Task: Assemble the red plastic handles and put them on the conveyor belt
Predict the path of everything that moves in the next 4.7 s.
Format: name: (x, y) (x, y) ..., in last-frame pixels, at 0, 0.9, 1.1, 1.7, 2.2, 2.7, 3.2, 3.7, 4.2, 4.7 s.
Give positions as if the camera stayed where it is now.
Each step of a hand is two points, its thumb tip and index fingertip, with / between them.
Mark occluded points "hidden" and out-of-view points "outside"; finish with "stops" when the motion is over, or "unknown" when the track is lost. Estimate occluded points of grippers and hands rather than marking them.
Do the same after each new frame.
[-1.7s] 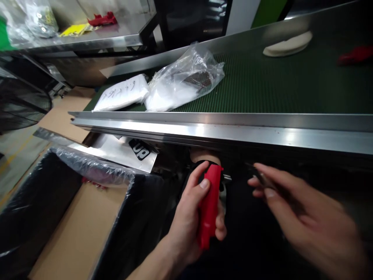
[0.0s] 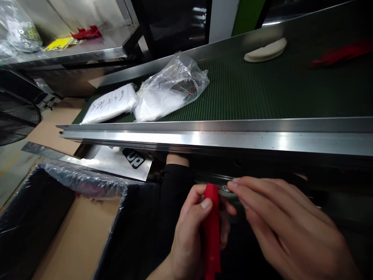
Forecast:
red plastic handle shell: (212, 229) (210, 233) (208, 230) (204, 210) (207, 227) (209, 235) (207, 235) (207, 234) (207, 238) (207, 244)
slim trimming knife: (230, 189) (229, 199) (227, 211) (228, 239) (233, 193) (233, 189) (254, 200) (253, 199) (243, 201) (240, 202)
left hand: (207, 198)/(219, 200) (204, 197)/(215, 202) (197, 189)/(211, 198) (195, 176)/(203, 183) (228, 211)/(213, 197) (235, 224)/(223, 210) (227, 220)/(221, 209) (229, 222)/(221, 211) (224, 222)/(223, 213) (218, 225)/(240, 230)
right hand: (252, 205)/(233, 188) (249, 216)/(228, 200) (250, 227)/(226, 210) (245, 258)/(220, 242) (265, 215)/(246, 201) (254, 210)/(236, 193) (259, 215)/(237, 200) (257, 209)/(237, 194) (261, 218)/(239, 204) (257, 219)/(237, 203)

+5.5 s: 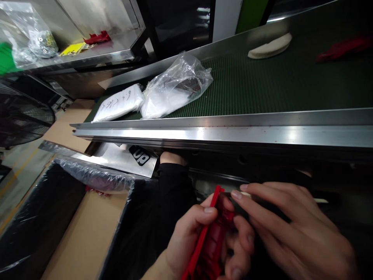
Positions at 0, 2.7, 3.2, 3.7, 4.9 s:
red plastic handle shell: (208, 240) (249, 91) stops
red plastic handle shell: (345, 49) (228, 186) (215, 222) (206, 226) (206, 229)
slim trimming knife: (248, 195) (248, 186) (232, 179) (214, 184) (219, 195)
left hand: (211, 203)/(236, 210) (258, 164)/(237, 155) (209, 197)/(213, 190) (200, 202)/(204, 194) (200, 206)/(205, 196)
right hand: (254, 209)/(235, 197) (252, 192)/(241, 183) (248, 192)/(231, 177) (231, 198)/(213, 184) (233, 207)/(215, 193)

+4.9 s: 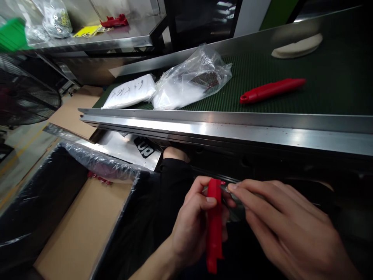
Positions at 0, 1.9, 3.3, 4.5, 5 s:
red plastic handle shell: (214, 225) (208, 199) (231, 230) (230, 238) (223, 247)
slim trimming knife: (234, 191) (235, 225) (276, 165) (278, 182) (269, 196)
left hand: (213, 200)/(218, 192) (205, 168)/(211, 167) (257, 218)/(242, 204) (228, 201)/(257, 209) (224, 203)/(270, 225)
right hand: (248, 205)/(231, 189) (266, 245)/(239, 234) (283, 188)/(278, 169) (288, 200)/(282, 180) (278, 213)/(255, 201)

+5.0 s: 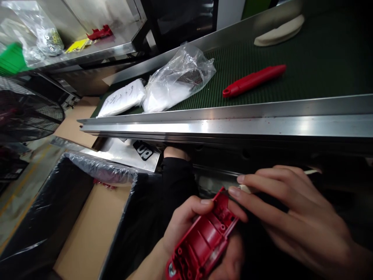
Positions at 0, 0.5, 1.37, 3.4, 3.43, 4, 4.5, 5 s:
red plastic handle shell: (202, 240) (217, 265) (195, 187) hidden hidden (177, 186) (209, 186) (207, 189)
slim trimming knife: (251, 187) (263, 169) (222, 221) (251, 102) stops
small clear plastic bag: hidden hidden hidden (163, 101) (163, 106) (186, 180) (198, 183) (202, 187)
left hand: (207, 198)/(245, 216) (227, 241)/(262, 276) (181, 155)/(201, 154) unknown
right hand: (262, 203)/(234, 194) (270, 183)/(255, 174) (233, 232)/(206, 222) (157, 102)/(173, 112) (157, 113)/(173, 123) (178, 187)/(175, 181) (241, 215)/(223, 205) (234, 220)/(217, 210)

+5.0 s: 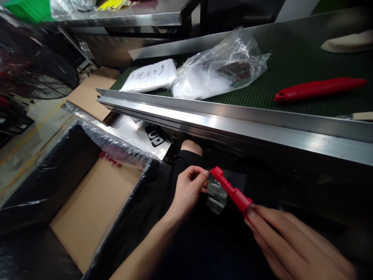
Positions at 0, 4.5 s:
left hand: (211, 171)/(208, 176) (169, 149)/(176, 138)
right hand: (261, 231)/(245, 216) (362, 49)/(350, 42)

